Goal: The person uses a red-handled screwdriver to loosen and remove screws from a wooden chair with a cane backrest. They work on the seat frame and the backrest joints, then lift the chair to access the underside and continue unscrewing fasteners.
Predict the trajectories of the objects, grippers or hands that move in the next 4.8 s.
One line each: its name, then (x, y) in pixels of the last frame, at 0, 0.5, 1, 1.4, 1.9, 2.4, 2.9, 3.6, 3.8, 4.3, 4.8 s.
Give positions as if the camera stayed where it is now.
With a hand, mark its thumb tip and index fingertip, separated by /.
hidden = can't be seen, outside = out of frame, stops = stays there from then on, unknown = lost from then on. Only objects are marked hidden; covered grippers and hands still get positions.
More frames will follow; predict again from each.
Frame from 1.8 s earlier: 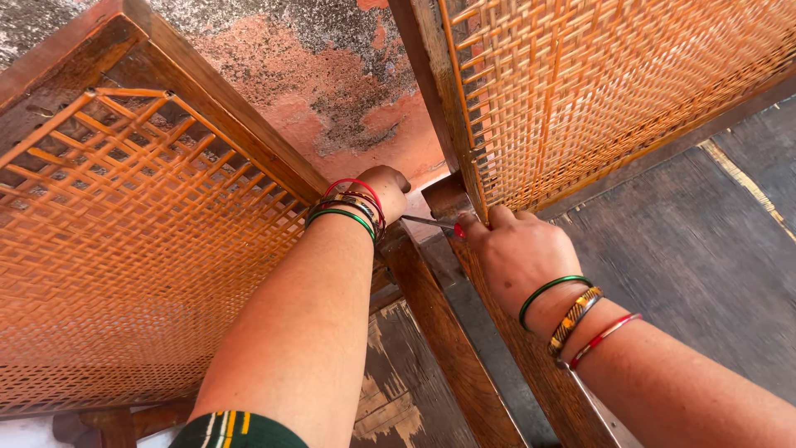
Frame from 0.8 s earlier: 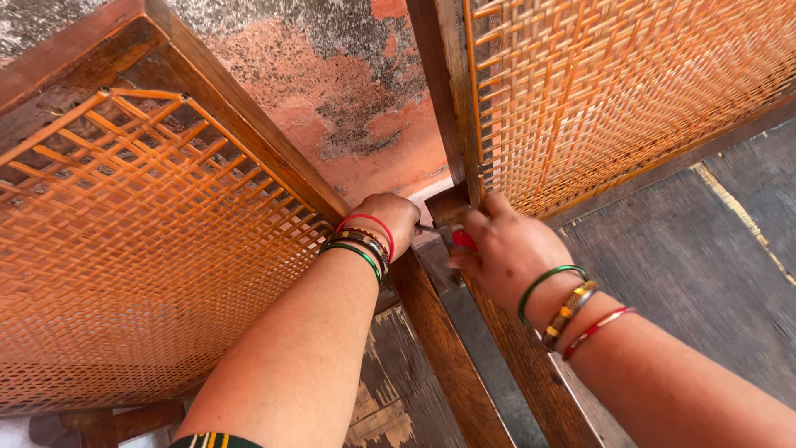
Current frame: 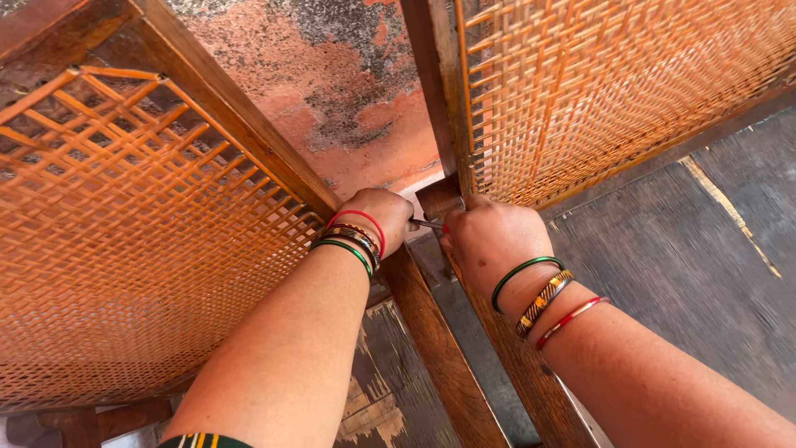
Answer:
red-handled screwdriver: (443, 229) (445, 228) (438, 224) (434, 230) (457, 251) (456, 248) (458, 247) (447, 246) (450, 242) (442, 242) (444, 244)
left hand: (404, 229)/(401, 225) (392, 218)/(397, 214) (392, 222)/(397, 220) (393, 224)/(397, 220) (395, 235)/(407, 229) (393, 234)/(412, 227) (422, 262)/(409, 253) (403, 245)/(416, 247) (401, 245)/(412, 246) (391, 253)/(402, 248) (403, 244)/(404, 245)
right hand: (446, 239)/(465, 238) (456, 242)/(461, 231) (450, 243)/(460, 229) (451, 247)/(458, 231) (475, 265)/(469, 250) (474, 262)/(470, 255) (461, 253)/(470, 248) (460, 253)/(477, 252) (459, 242)/(456, 231) (453, 232)/(470, 237) (452, 240)/(466, 242)

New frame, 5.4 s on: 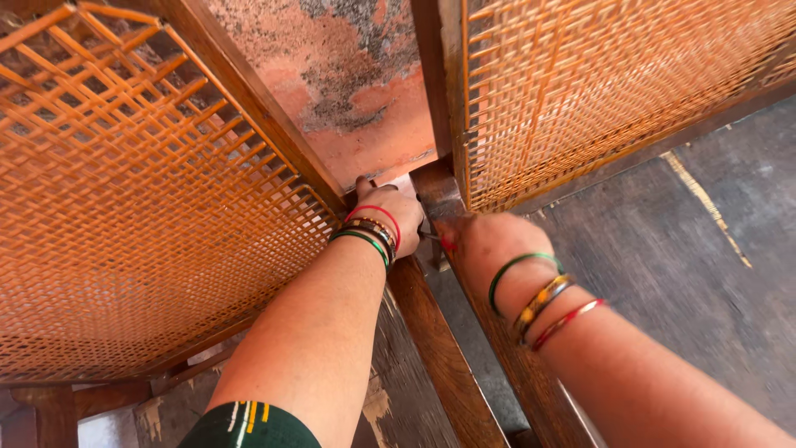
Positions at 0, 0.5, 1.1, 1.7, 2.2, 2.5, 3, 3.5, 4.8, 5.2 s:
red-handled screwdriver: (444, 243) (488, 237) (466, 255) (638, 234) (657, 323) (639, 324) (665, 329) hidden hidden hidden
wooden cane-back armchair with peeling seat: (180, 314) (180, 314) (180, 314) (180, 314) (180, 314) (180, 314) (180, 314) (180, 314) (234, 351) (250, 330)
left hand: (401, 236)/(408, 235) (424, 200)/(432, 191) (404, 215)/(390, 182) (618, 215)/(611, 157) (629, 258)/(596, 210) (626, 255)/(591, 207) (648, 212)/(606, 162) (521, 275)/(480, 212) outside outside
right hand: (448, 244)/(466, 244) (501, 254)/(509, 243) (482, 283)/(475, 242) (615, 268)/(621, 238) (650, 336)/(651, 318) (643, 342)/(640, 329) (648, 279)/(670, 224) (609, 322)/(642, 235) (455, 348)/(505, 324) (468, 345)/(512, 329)

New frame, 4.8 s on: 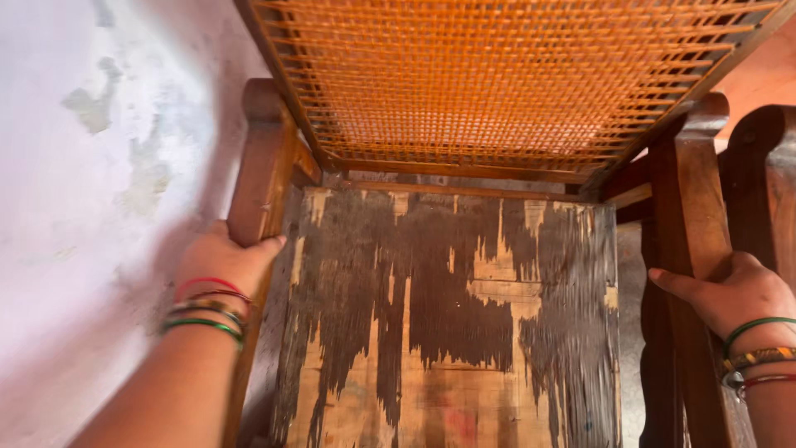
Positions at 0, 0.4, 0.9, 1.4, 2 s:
left hand: (275, 250)/(233, 248) (276, 236)/(246, 232) (289, 229)/(258, 221) (368, 2)/outside unknown
right hand: (655, 280)/(720, 286) (666, 284)/(724, 294) (667, 283)/(731, 285) outside unknown

